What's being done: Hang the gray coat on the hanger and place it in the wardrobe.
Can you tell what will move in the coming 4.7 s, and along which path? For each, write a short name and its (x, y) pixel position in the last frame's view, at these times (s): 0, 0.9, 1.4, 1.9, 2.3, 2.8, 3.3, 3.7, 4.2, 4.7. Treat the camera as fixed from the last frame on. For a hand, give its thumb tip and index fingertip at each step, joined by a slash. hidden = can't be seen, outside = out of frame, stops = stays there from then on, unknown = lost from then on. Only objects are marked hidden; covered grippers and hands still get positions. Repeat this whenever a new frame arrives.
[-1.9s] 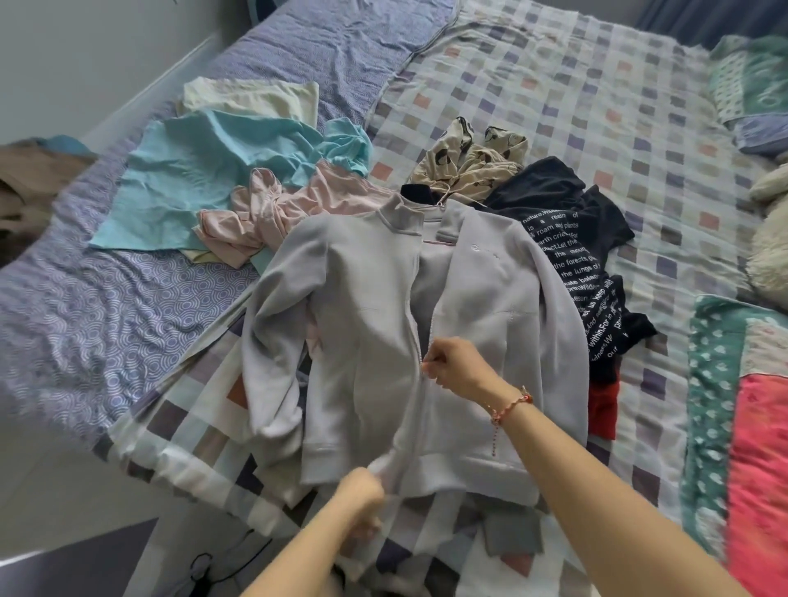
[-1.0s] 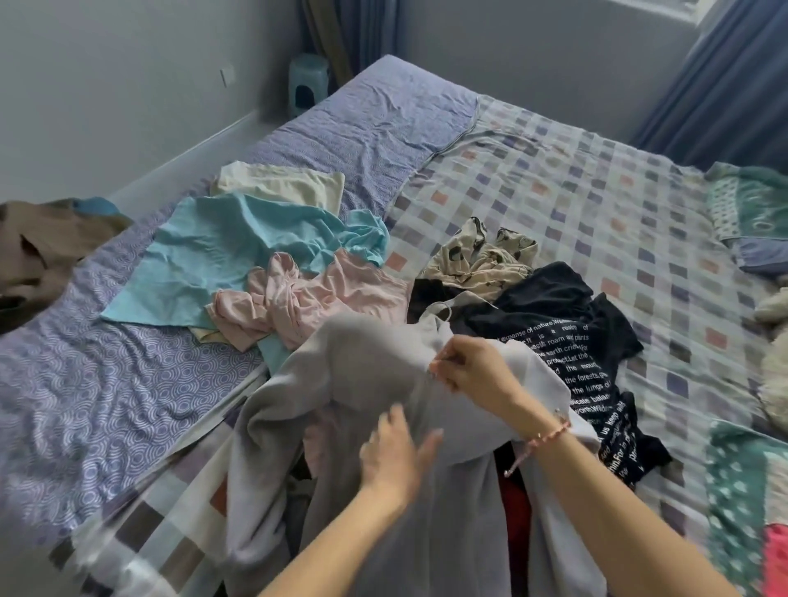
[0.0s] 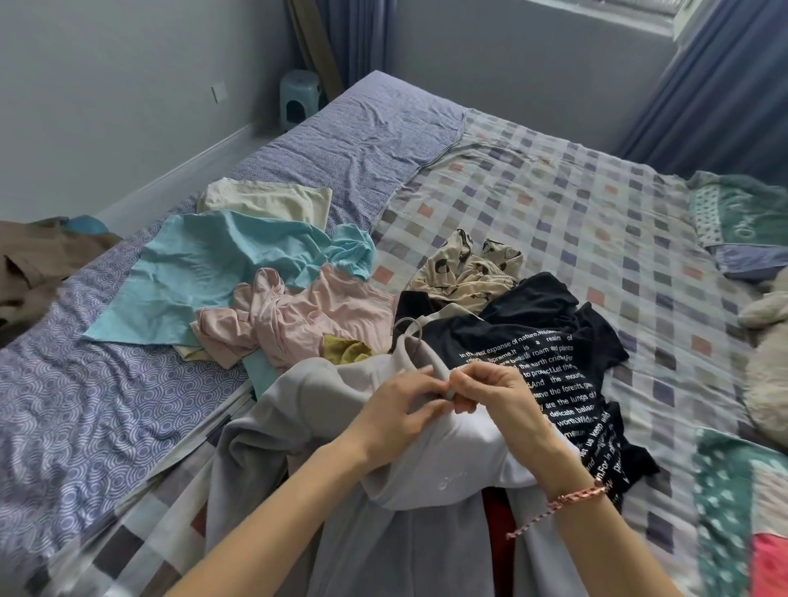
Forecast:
gray zip-up coat: (412, 492) (385, 477) (431, 453) (467, 457) (473, 404) (268, 378) (36, 466) hidden hidden hidden
pink wire hanger: (412, 336) (383, 370) (493, 341) (600, 366) hidden hidden hidden hidden hidden hidden
left hand: (452, 399)/(456, 389) (386, 430)/(391, 439) (376, 273)/(345, 258) unknown
right hand: (448, 374)/(447, 392) (378, 327)/(383, 345) (503, 134)/(518, 200) unknown

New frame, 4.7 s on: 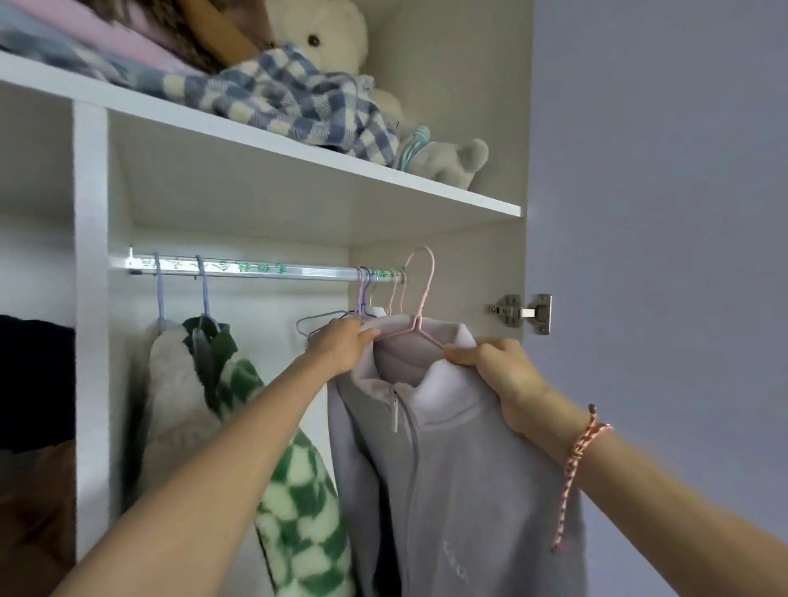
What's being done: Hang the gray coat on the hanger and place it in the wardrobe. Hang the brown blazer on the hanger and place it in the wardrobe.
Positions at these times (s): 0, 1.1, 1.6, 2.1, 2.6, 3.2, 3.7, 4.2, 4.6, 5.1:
gray zip-up coat: (449, 486) (289, 432) (302, 465) (302, 465) (302, 465) hidden hidden hidden hidden hidden
pink wire hanger: (417, 324) (232, 304) (241, 314) (241, 314) (241, 314) hidden hidden hidden hidden hidden
purple wire hanger: (362, 308) (362, 308) (356, 315) (352, 317) (399, 327) outside hidden hidden hidden hidden
left hand: (375, 321)/(362, 328) (252, 331)/(248, 338) (327, 352)/(323, 337) (336, 359)/(332, 347) (393, 327)/(373, 306) outside unknown
right hand: (441, 351)/(438, 352) (246, 344)/(252, 359) (403, 354)/(405, 336) (397, 342)/(402, 356) (482, 361)/(480, 375) unknown

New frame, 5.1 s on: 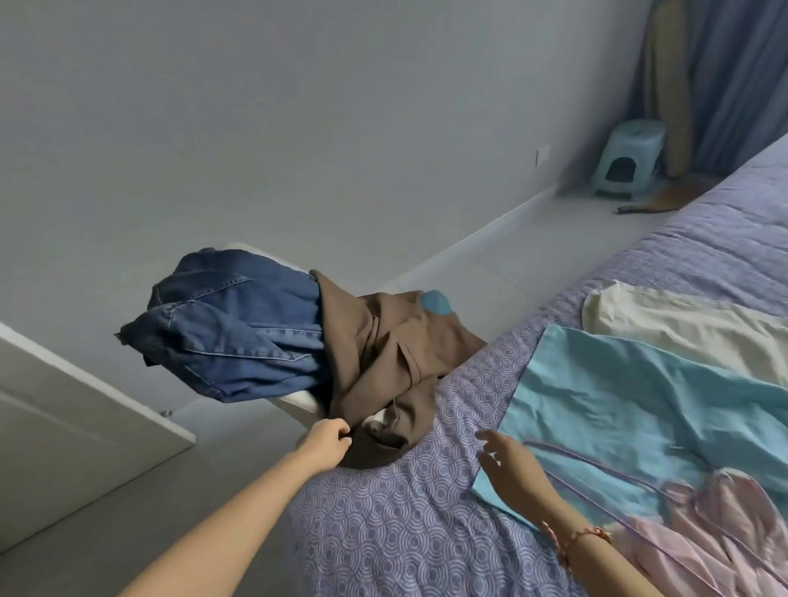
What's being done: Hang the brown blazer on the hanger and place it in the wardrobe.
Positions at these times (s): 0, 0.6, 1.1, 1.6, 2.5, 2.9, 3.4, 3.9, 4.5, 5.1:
brown blazer: (388, 363) (381, 368) (390, 376) (545, 312) hidden hidden hidden hidden hidden hidden
left hand: (349, 437)/(347, 428) (344, 402)/(354, 398) (385, 333)/(386, 316) (692, 563)/(590, 434) unknown
right hand: (476, 451)/(470, 433) (440, 434)/(429, 428) (419, 383)/(428, 317) (677, 113)/(715, 212) unknown

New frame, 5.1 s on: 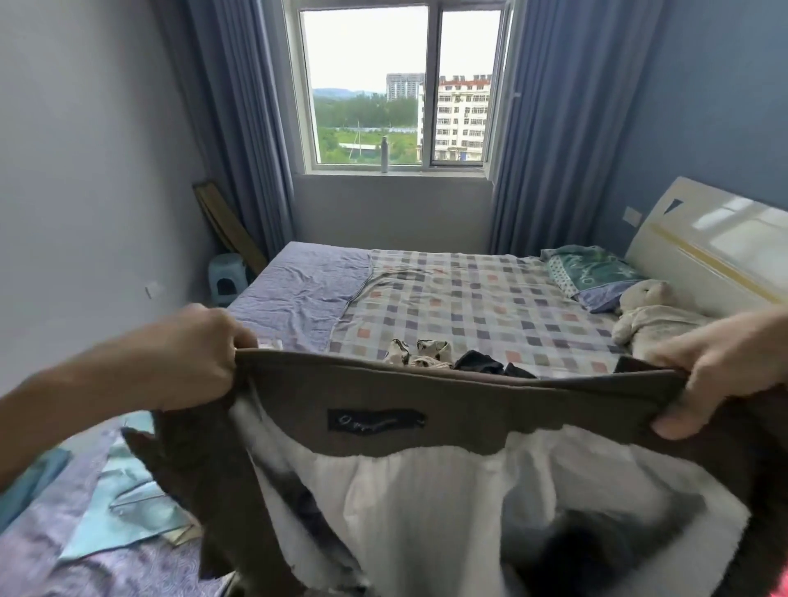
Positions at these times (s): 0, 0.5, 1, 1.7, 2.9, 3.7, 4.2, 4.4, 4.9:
purple wire hanger: (221, 468) (221, 468) (221, 468) (222, 477) (441, 394) (357, 406) (354, 380) (329, 390) (315, 385)
brown blazer: (443, 499) (417, 465) (431, 522) (431, 522) (431, 517) (388, 481) (354, 488) (346, 488) (356, 502)
left hand: (222, 359)/(252, 373) (372, 338)/(360, 325) (259, 476)/(262, 475) (192, 470)/(188, 468) (340, 426)/(336, 431) (340, 389)/(328, 402) (334, 389)/(336, 390) (317, 385)/(310, 395) (310, 376)/(312, 383)

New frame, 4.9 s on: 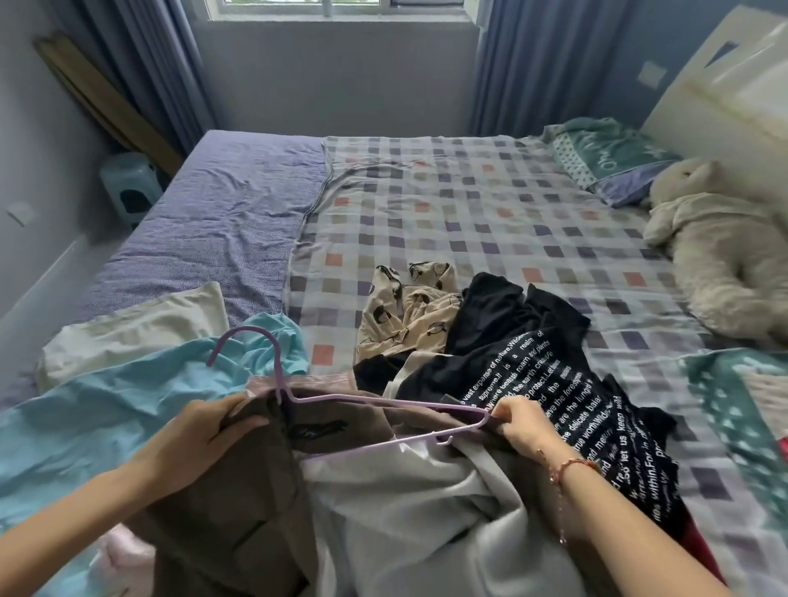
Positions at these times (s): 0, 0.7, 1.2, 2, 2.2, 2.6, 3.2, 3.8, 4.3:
purple wire hanger: (282, 396) (286, 395) (355, 352) (347, 190) (450, 94) (508, 84) (379, 340) (386, 354) (386, 354)
brown blazer: (369, 517) (372, 518) (381, 492) (379, 479) (416, 515) hidden (383, 468) (383, 546) (379, 570)
left hand: (268, 405)/(275, 413) (273, 408)/(275, 415) (341, 362)/(336, 371) (115, 206)/(185, 214) unknown
right hand: (504, 426)/(495, 423) (495, 440)/(482, 442) (445, 386)/(456, 406) (526, 205)/(521, 162) outside unknown

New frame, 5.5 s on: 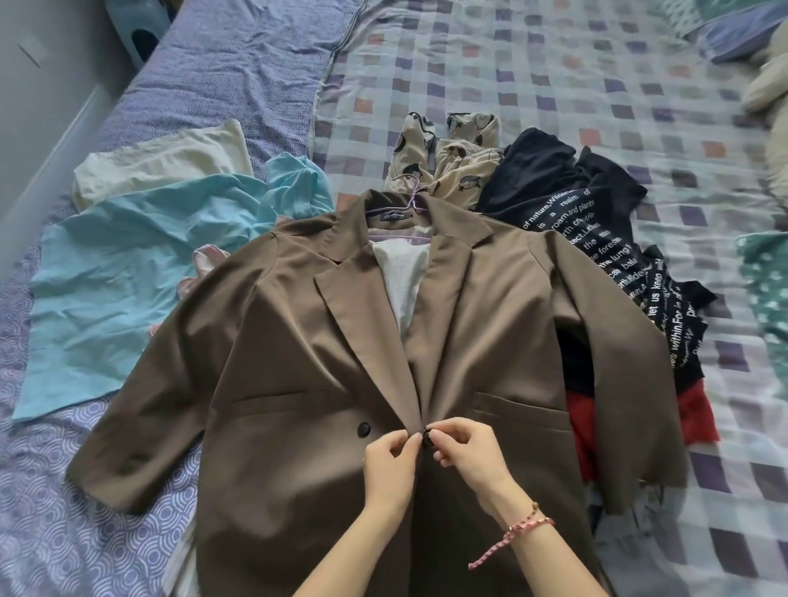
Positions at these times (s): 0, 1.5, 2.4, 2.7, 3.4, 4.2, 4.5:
brown blazer: (400, 394) (409, 386) (409, 384) (409, 385) (410, 385) (406, 329) (397, 294)
left hand: (416, 433)/(411, 457) (423, 435)/(428, 449) (413, 426)/(421, 429) (405, 422)/(416, 427) (414, 423)/(408, 442) (355, 223)/(358, 229) (353, 220)/(344, 207)
right hand: (432, 436)/(426, 433) (438, 426)/(431, 432) (432, 412)/(428, 421) (423, 413)/(421, 423) (434, 419)/(423, 429) (438, 241)/(435, 248) (408, 208)/(414, 204)

